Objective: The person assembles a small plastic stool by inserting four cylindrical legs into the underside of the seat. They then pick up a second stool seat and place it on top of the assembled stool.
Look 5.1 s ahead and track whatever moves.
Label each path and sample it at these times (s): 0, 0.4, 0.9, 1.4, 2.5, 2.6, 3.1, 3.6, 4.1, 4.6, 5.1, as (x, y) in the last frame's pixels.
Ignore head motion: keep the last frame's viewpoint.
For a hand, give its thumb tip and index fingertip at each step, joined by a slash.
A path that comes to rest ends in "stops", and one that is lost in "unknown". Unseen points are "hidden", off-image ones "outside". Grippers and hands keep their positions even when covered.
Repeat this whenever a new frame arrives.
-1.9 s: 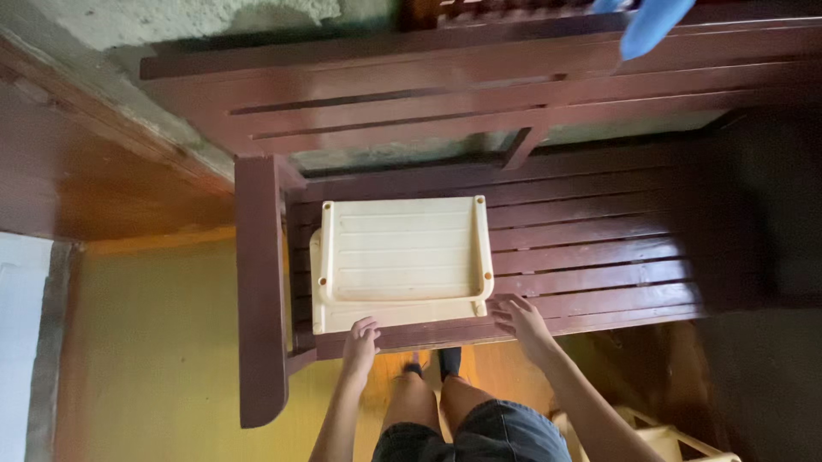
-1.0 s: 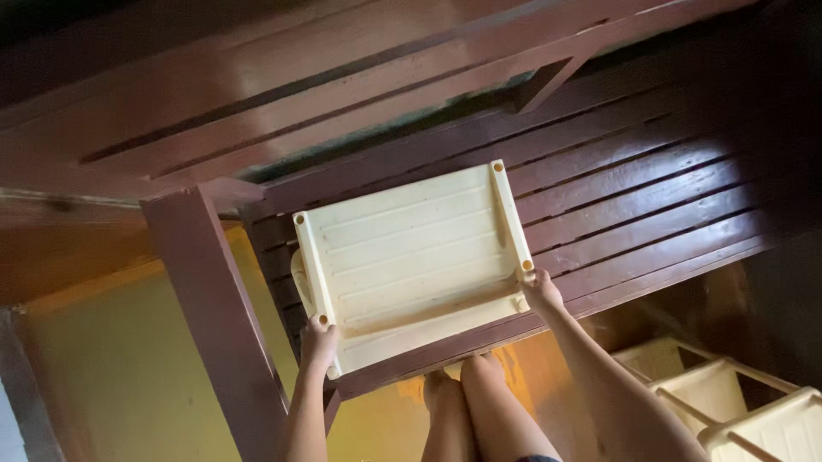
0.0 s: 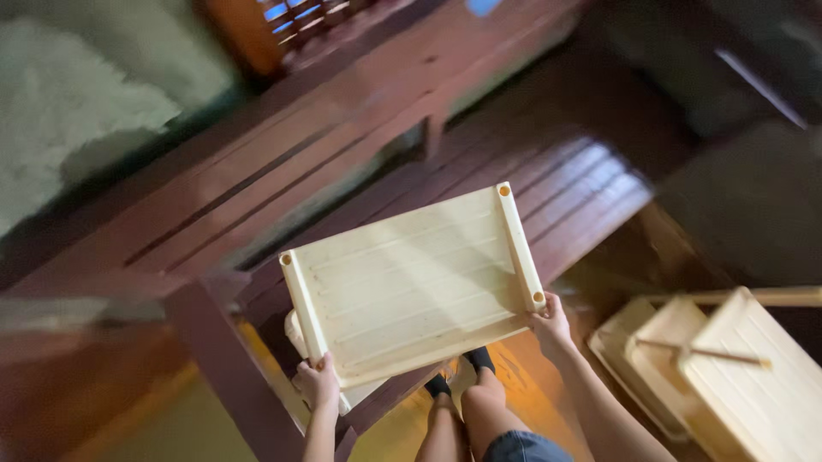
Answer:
cream plastic ribbed tray (stool seat): (417, 285) (453, 303) (606, 389) outside outside outside outside outside outside outside outside
left hand: (327, 351)/(309, 364) (346, 333)/(326, 340) (487, 362)/(462, 361) (616, 399)/(587, 381) (722, 342)/(698, 323) (718, 342)/(693, 323) (698, 349)/(681, 332) (793, 414)/(799, 379) outside outside outside
right hand: (526, 315)/(534, 292) (562, 380)/(575, 360) outside outside outside outside outside outside outside outside outside

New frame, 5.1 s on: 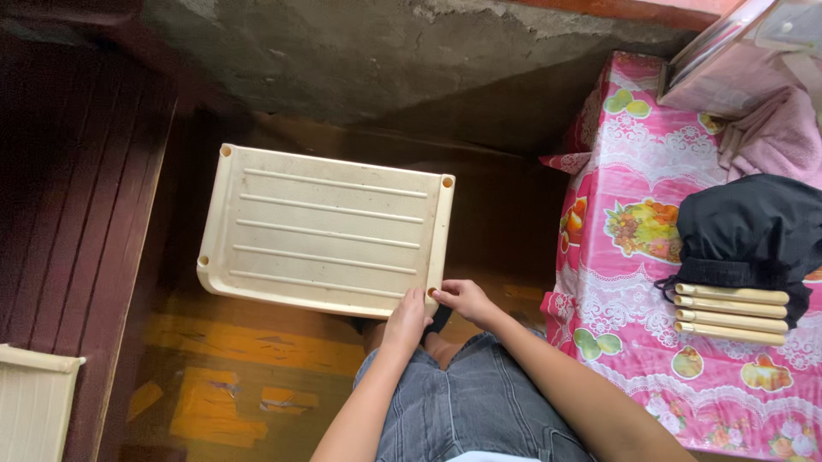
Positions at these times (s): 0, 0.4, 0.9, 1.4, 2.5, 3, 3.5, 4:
cream plastic ribbed tray (stool seat): (329, 232) (327, 232) (328, 229) (330, 226) (329, 232) (335, 233) (329, 259) (277, 275)
left hand: (430, 322)/(423, 295) (425, 325)/(420, 299) (426, 320)/(419, 298) (425, 322)/(419, 299) (413, 314)/(422, 288) (384, 318)/(387, 313) (351, 348)/(344, 346) (258, 369)/(246, 359)
right hand: (436, 295)/(433, 292) (431, 297)/(429, 296) (437, 300)/(425, 287) (438, 296)/(433, 286) (432, 283)/(441, 277) (434, 249)/(438, 242) (417, 313)/(422, 311) (404, 319)/(410, 305)

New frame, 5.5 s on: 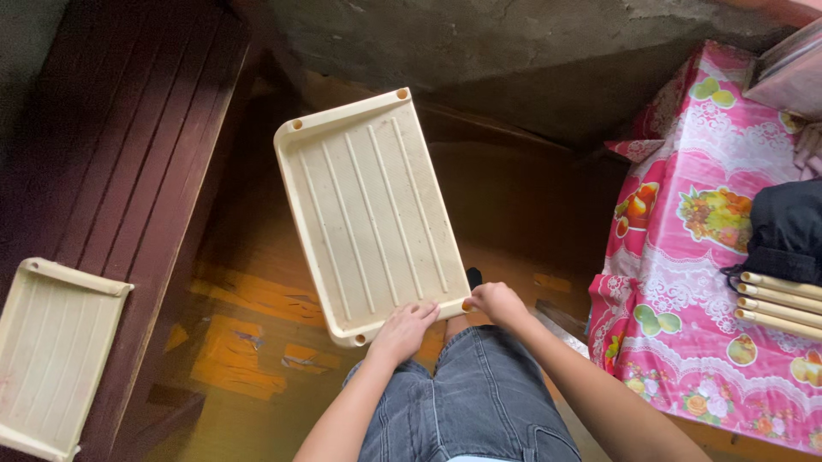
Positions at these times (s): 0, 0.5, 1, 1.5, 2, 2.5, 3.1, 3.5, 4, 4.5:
cream plastic ribbed tray (stool seat): (372, 218) (372, 211) (370, 223) (374, 217) (367, 214) (381, 222) (386, 209) (438, 223) (489, 239) (501, 239)
left hand: (417, 328)/(436, 308) (412, 328)/(434, 300) (390, 321)/(394, 307) (364, 333)/(324, 330) (363, 333)/(315, 325) (337, 307)/(336, 300) (355, 325)/(340, 302) (429, 340)/(406, 304) (467, 344)/(449, 298) (456, 319)/(460, 298)
right hand: (466, 301)/(472, 302) (463, 295)/(470, 299) (459, 307)/(477, 318) (454, 317)/(464, 303) (458, 312)/(463, 297) (462, 314)/(481, 308) (422, 309)/(420, 304) (503, 296)/(513, 292) (585, 291)/(594, 283) (577, 321)/(590, 303)

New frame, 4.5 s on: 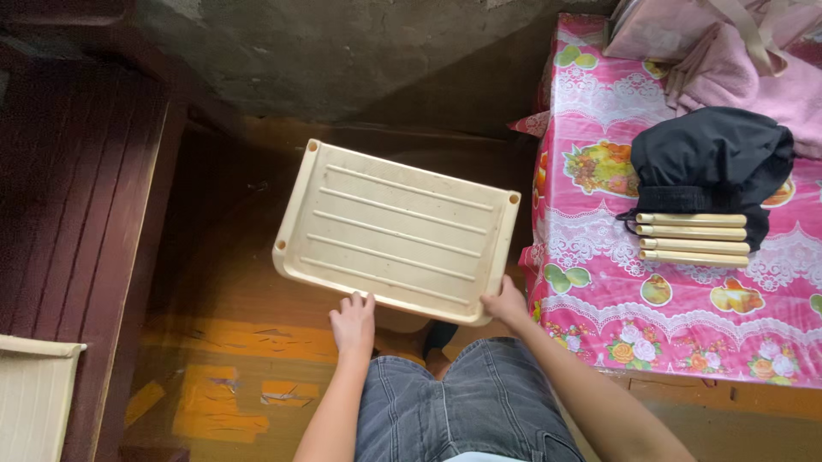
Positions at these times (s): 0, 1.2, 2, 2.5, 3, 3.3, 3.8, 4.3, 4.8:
cream plastic ribbed tray (stool seat): (397, 234) (412, 252) (405, 242) (404, 242) (408, 238) (407, 237) (405, 240) stops
left hand: (363, 317)/(366, 297) (316, 306)/(315, 302) (324, 303)/(326, 306) (318, 304)/(325, 297) (317, 305)/(327, 301) (318, 296)/(318, 298) (315, 301)/(313, 300) (323, 279)/(325, 274) (318, 268)/(315, 267)
right hand: (483, 297)/(497, 278) (374, 301)/(374, 290) (319, 314)/(325, 308) (312, 314)/(321, 309) (309, 319)/(326, 307) (314, 296)/(326, 305) (310, 302)/(327, 301) (343, 299)/(366, 295) (406, 303)/(426, 305)

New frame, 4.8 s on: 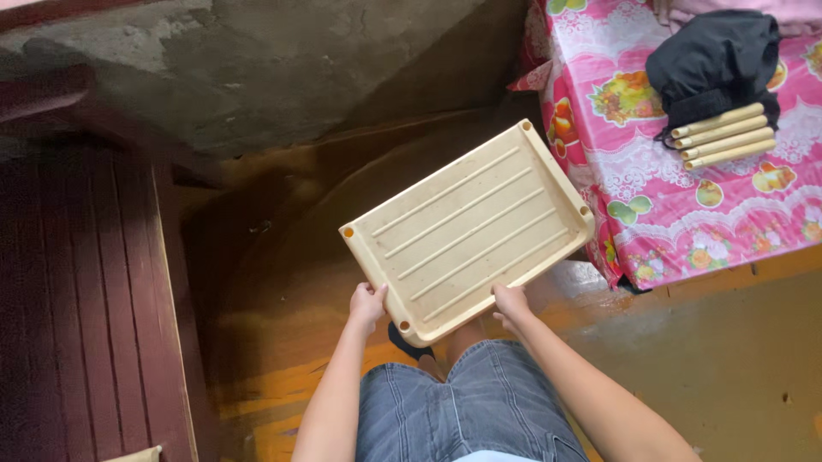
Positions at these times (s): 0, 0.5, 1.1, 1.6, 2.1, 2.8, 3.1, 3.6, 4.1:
cream plastic ribbed tray (stool seat): (467, 232) (444, 220) (445, 219) (459, 209) (458, 201) (451, 194) (452, 192) (459, 198) (454, 198)
left hand: (386, 285)/(378, 286) (427, 318)/(427, 316) (372, 305)/(368, 307) (407, 310)/(399, 314) (413, 310)/(411, 310) (408, 305)/(408, 310) (408, 305)/(407, 307) (412, 305)/(407, 305) (417, 303)/(423, 308)
right hand: (491, 288)/(504, 284) (506, 244)/(514, 228) (494, 315)/(511, 293) (516, 291)/(540, 264) (513, 278)/(526, 255) (430, 309)/(436, 296) (428, 308)/(434, 294) (432, 297)/(440, 294) (528, 243)/(538, 233)

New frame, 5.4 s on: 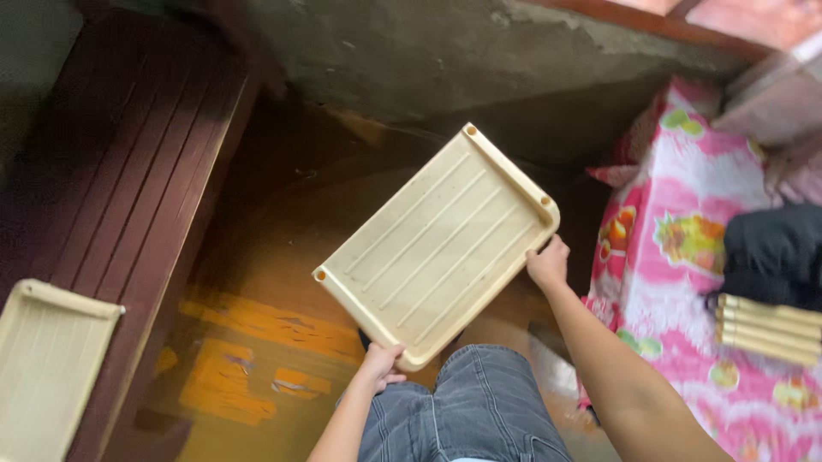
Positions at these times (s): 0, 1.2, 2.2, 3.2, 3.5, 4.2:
cream plastic ribbed tray (stool seat): (437, 248) (445, 253) (471, 253) (450, 249) (449, 250) (456, 256)
left hand: (403, 345)/(399, 344) (356, 312)/(344, 302) (360, 279)/(352, 263) (349, 295)/(333, 266) (346, 287)/(332, 262) (473, 357)/(493, 351)
right hand: (529, 250)/(556, 232) (548, 289)/(565, 279) (554, 332)/(577, 320) (531, 327)/(557, 306) (536, 326)/(556, 304) (553, 393)/(540, 366)

